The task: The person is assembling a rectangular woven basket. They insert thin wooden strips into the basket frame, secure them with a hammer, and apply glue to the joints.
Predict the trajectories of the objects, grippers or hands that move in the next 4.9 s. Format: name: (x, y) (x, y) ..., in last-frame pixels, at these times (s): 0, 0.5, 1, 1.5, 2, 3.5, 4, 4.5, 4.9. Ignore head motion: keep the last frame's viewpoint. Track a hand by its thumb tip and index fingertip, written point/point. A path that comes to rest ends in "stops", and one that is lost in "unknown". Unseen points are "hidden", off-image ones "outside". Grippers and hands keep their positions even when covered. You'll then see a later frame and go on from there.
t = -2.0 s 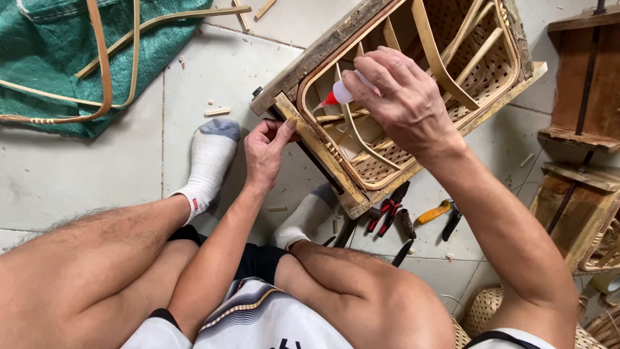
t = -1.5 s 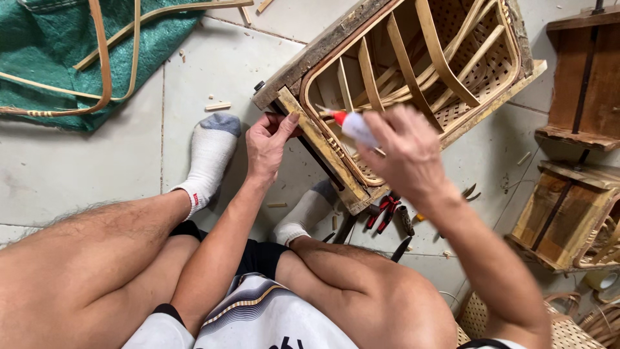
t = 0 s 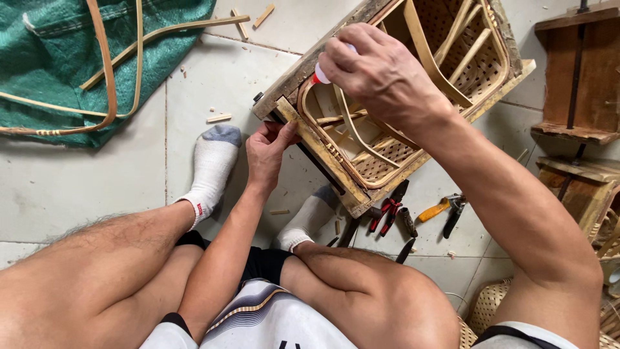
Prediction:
small white glue bottle with red cap: (327, 71) (532, 156) (449, 171) (437, 173) (417, 161) (479, 261) (436, 271) stops
dark-bladed knife with wooden handle: (405, 252) (405, 252) (405, 252) (405, 252) (405, 252) (405, 252) (405, 252) (405, 267) (384, 203)
left hand: (290, 124)/(292, 126) (267, 108)/(268, 126) (346, 68)/(332, 51) (297, 163)/(326, 133) (298, 145)/(321, 113) (323, 145)/(352, 105) (343, 166)/(374, 162) (354, 160)/(390, 162) (357, 160)/(393, 159)
right hand: (340, 67)/(330, 54) (505, 154)/(522, 149) (440, 167)/(453, 168) (403, 217)/(409, 210) (411, 163)/(423, 152) (468, 257)/(473, 257) (403, 258)/(408, 265) (392, 269)/(396, 265) (366, 210)/(391, 200)

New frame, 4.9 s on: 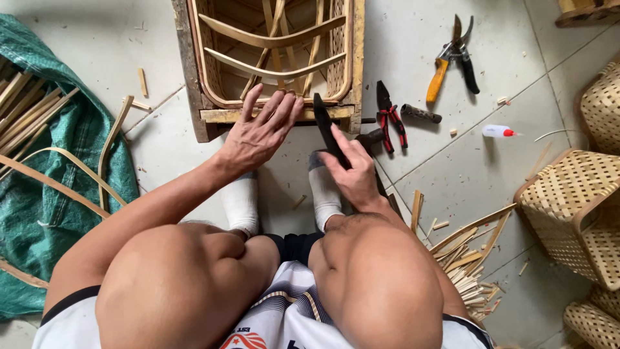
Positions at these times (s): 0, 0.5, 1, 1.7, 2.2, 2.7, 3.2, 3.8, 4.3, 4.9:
dark-bladed knife with wooden handle: (328, 136) (320, 119) (321, 110) (344, 101) (436, 145) (362, 147) (331, 151) (339, 141) (334, 145) (341, 152)
left hand: (281, 125)/(299, 97) (284, 122)/(299, 90) (282, 120)/(297, 88) (281, 123)/(296, 91) (285, 118)/(305, 92) (291, 127)/(308, 104) (279, 126)/(275, 97) (283, 121)/(282, 95) (284, 118)/(270, 82) (290, 123)/(281, 91)
right hand: (326, 154)/(334, 126) (317, 144)/(323, 121) (320, 136)/(327, 112) (339, 129)/(349, 107) (431, 143)/(426, 146) (372, 131)/(369, 130) (332, 132)/(328, 138) (337, 132)/(333, 135) (336, 119)/(332, 124) (345, 125)/(339, 129)

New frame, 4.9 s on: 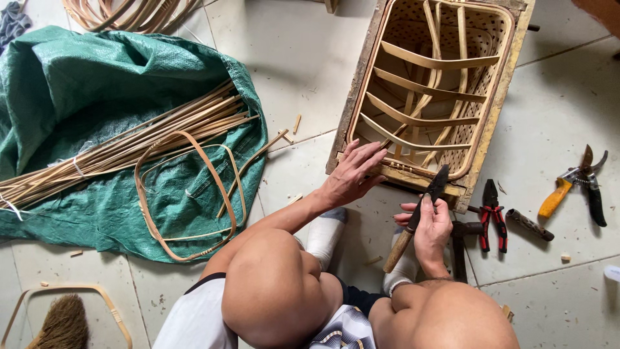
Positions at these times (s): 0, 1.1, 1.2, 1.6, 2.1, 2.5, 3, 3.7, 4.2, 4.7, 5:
dark-bladed knife with wooden handle: (418, 216) (407, 198) (408, 198) (406, 198) (401, 199) (401, 200) (410, 201) (406, 200) (409, 203) (470, 235) (543, 259)
left hand: (380, 178)/(384, 150) (371, 161)/(379, 141) (370, 160)/(379, 139) (370, 159)/(378, 140) (389, 169)/(401, 150) (389, 167)/(400, 148) (381, 155)/(388, 144) (398, 157)/(405, 150) (378, 141)/(383, 138) (329, 239)/(339, 224) (337, 200)/(345, 193)
right hand: (427, 197)/(420, 200) (417, 184)/(407, 187) (416, 184)/(406, 186) (414, 182)/(404, 186) (411, 181)/(400, 184) (408, 182)/(399, 186) (415, 183)/(404, 186) (411, 181)/(402, 189) (413, 184)/(403, 187) (461, 224)/(456, 223) (530, 254)/(548, 250)

